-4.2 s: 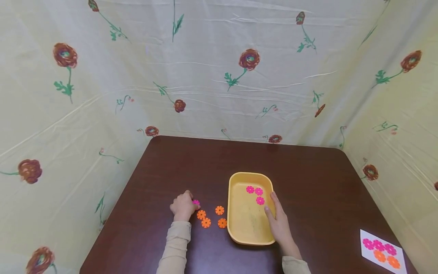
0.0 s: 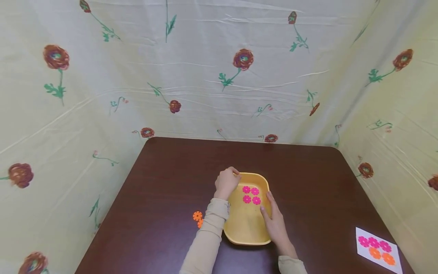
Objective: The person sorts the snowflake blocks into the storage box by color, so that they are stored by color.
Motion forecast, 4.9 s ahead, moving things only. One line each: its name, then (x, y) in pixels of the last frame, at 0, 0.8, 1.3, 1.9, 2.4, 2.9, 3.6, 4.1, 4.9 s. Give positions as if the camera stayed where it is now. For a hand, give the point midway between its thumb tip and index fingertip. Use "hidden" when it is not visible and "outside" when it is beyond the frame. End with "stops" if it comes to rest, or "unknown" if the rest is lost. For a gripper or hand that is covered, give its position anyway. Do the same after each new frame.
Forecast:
orange snowflake block: (216, 212) (216, 212) (216, 212) (219, 211) (216, 209) (213, 199) (238, 187) (257, 202) (259, 210)
left hand: (232, 175) (201, 194) (211, 204) (210, 209) (209, 208) (206, 195) (230, 183) (247, 198) (250, 203)

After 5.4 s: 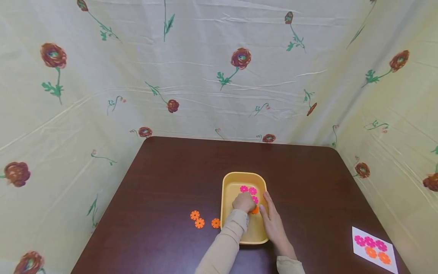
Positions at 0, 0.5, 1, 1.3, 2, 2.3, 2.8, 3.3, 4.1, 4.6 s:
orange snowflake block: (216, 223) (216, 223) (216, 223) (216, 223) (216, 223) (216, 223) (217, 223) (216, 223) (213, 215) (210, 205)
left hand: (246, 204) (244, 201) (243, 186) (231, 182) (210, 204) (208, 214) (209, 222) (208, 222) (205, 214) (201, 202)

